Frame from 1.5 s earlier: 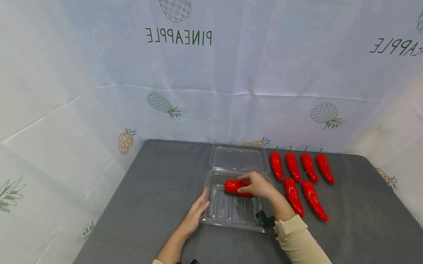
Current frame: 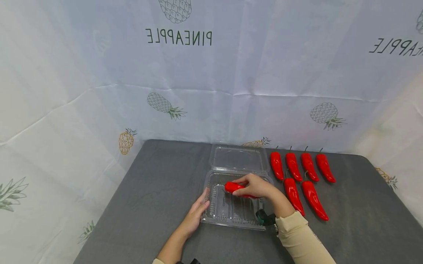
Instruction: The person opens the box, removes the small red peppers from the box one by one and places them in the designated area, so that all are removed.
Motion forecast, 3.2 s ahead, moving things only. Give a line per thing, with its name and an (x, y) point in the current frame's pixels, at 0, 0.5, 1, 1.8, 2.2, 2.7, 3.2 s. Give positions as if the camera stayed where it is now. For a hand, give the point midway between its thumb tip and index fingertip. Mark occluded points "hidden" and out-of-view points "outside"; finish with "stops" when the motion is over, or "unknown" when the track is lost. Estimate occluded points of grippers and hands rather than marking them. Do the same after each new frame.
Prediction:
red chili pepper: (240, 189) (252, 187) (271, 187) (289, 187) (303, 186) (326, 190) hidden
right hand: (234, 190) (248, 185) (269, 182) (291, 183) (307, 182) (332, 183) unknown

